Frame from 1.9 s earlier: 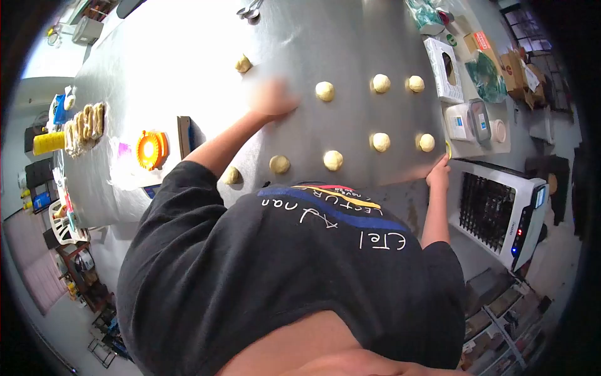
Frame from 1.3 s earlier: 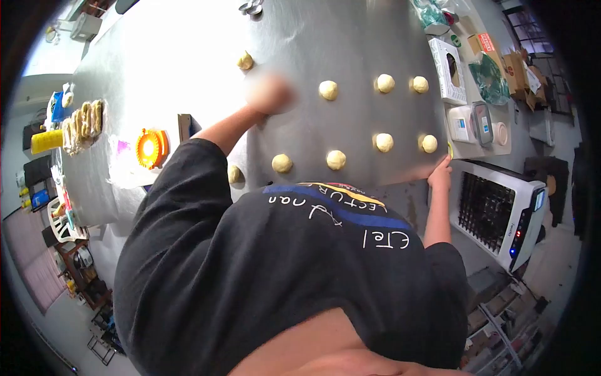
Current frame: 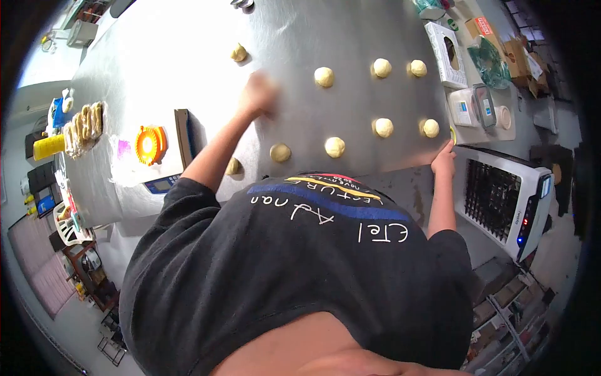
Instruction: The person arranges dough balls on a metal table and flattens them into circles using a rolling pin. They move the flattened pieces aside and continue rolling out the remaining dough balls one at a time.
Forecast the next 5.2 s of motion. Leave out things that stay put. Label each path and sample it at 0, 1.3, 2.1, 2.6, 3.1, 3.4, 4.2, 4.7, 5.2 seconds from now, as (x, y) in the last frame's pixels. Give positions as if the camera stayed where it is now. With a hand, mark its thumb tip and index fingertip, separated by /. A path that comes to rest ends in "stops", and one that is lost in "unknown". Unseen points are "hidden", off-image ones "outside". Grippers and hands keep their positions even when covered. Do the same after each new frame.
digital kitchen scale: (161, 150) (161, 150) (155, 164) (147, 159) (147, 148) stops
left hand: (274, 86)/(260, 74) (286, 91)/(279, 79) (178, 124)/(167, 108) (162, 123)/(156, 108) (247, 43)/(239, 30) (230, 87)/(236, 70) (244, 84)/(240, 88) (214, 98)/(213, 91) (240, 78)/(239, 79)
right hand: (438, 159)/(455, 140) (437, 160)/(453, 140) (429, 155)/(450, 134) (398, 171)/(429, 148) (399, 171)/(428, 147) (400, 168)/(428, 147) stops

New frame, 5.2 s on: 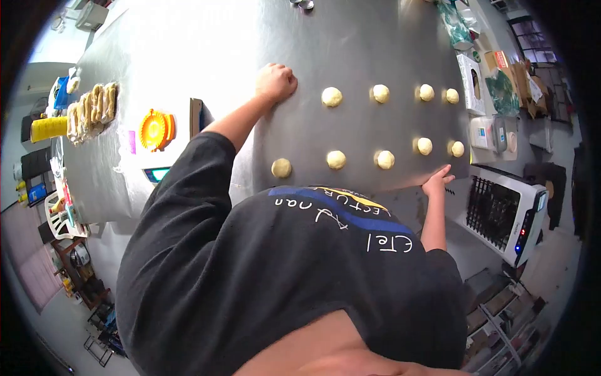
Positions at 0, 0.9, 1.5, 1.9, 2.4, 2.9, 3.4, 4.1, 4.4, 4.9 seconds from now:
pale yellow dough ball: hidden hidden hidden (272, 111) (273, 105) (274, 100) stops
left hand: (292, 77)/(289, 78) (281, 114)/(277, 103) (287, 96)/(278, 96) (257, 104)/(266, 98) (292, 104)/(283, 103) (283, 104)/(273, 90) (289, 111)/(283, 95) (280, 105)/(275, 90) (289, 103)/(283, 94) (261, 78)/(268, 79)

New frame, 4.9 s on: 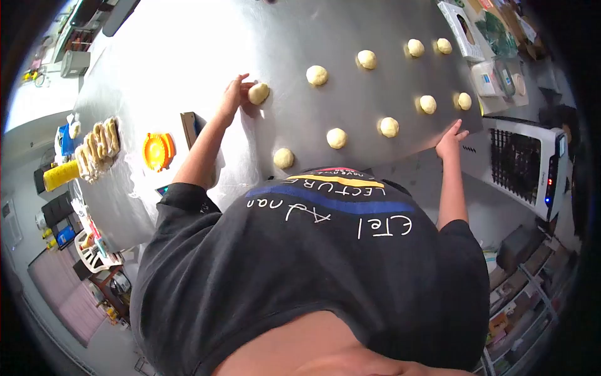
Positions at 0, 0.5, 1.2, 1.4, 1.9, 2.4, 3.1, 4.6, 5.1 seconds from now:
left hand: (240, 77)/(249, 75) (278, 91)/(273, 89) (275, 94)/(266, 92) (274, 89)/(268, 80) (264, 102)/(255, 90) (272, 90)/(264, 95) (267, 91)/(260, 90) (312, 163)/(293, 146) (464, 132)/(465, 116)
right hand: (441, 140)/(463, 120) (444, 142)/(462, 120) (445, 143)/(462, 119) (442, 141)/(462, 119) (443, 140)/(461, 119) (438, 135)/(461, 119) (344, 154)/(336, 122) (396, 141)/(395, 116) (459, 111)/(461, 96)

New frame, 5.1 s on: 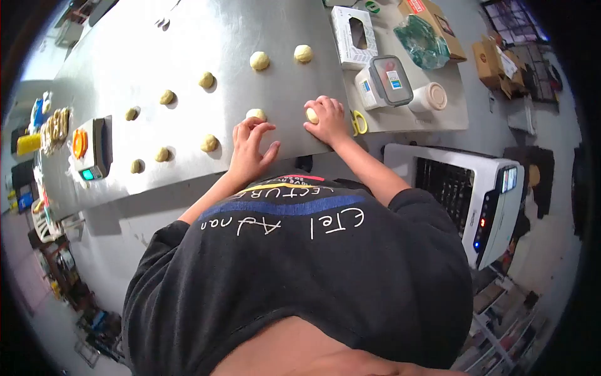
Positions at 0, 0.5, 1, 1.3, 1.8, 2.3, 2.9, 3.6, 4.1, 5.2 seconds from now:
left hand: (275, 146)/(271, 127) (318, 130)/(307, 106) (319, 126)/(311, 103) (318, 127)/(314, 103) (315, 109)/(305, 88) (331, 111)/(334, 90) (326, 108)/(332, 87) (228, 114)/(233, 107) (294, 120)/(293, 115) (302, 123)/(296, 115)
right hand: (308, 125)/(307, 107) (336, 120)/(338, 89) (359, 112)/(366, 85) (360, 109)/(366, 85) (354, 104)/(360, 80) (301, 109)/(300, 103) (300, 111)/(291, 103) (292, 111)/(279, 88) (307, 101)/(298, 81) (311, 103)/(306, 103)

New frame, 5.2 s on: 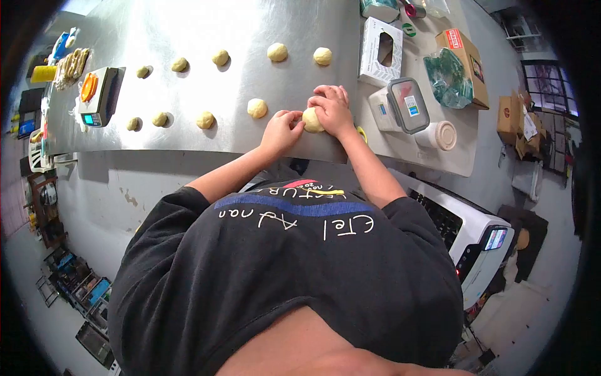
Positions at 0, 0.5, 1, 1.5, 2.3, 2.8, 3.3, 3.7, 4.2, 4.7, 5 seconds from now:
white rolling pin: hidden hidden hidden hidden hidden hidden hidden (66, 91) (244, 136) (331, 134) (327, 122)
left hand: (303, 125)/(299, 116) (291, 130)/(292, 120) (256, 146)/(262, 143) (229, 158)/(233, 154) (78, 128)/(79, 132) (70, 122)/(76, 122) (68, 123)/(70, 126) (71, 98)/(74, 94) (205, 147)/(223, 127) (265, 123)/(262, 96) (256, 120)/(251, 100)
right hand: (317, 108)/(313, 107) (320, 105)/(311, 106) (327, 105)/(316, 94) (292, 102)/(285, 76) (295, 100)/(295, 75) (288, 104)/(297, 86) (268, 109)/(276, 88) (269, 108)/(277, 84) (324, 151)/(328, 112) (356, 150)/(349, 135) (353, 138)/(345, 123)

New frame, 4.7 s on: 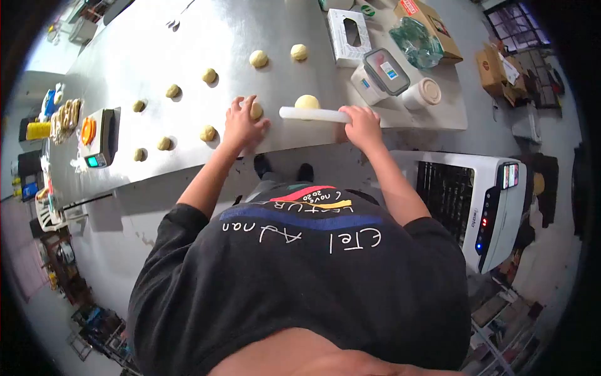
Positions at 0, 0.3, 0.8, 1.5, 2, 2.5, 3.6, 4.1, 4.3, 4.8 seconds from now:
pale yellow dough ball: (254, 111) (244, 115) stops
white rolling pin: (324, 116) (317, 106) (312, 111) (307, 99) (312, 114) (320, 120) (374, 145) (367, 142) (368, 143) (369, 151)
left hand: (262, 121)/(254, 97) (253, 120)/(244, 104) (292, 112)/(284, 94) (289, 87)/(277, 70) (289, 123)/(291, 106) (285, 118)/(287, 106) (304, 104)/(306, 103) (301, 113)/(297, 108) (302, 114)/(294, 100) (329, 121)/(336, 103)
right hand: (351, 123)/(341, 112) (345, 114)/(334, 103) (329, 114)/(330, 104) (325, 88)/(327, 70) (332, 115)/(323, 101) (348, 123)/(341, 115) (392, 156)/(390, 145) (386, 151)/(384, 141) (386, 153)/(384, 143) (388, 161)/(385, 150)

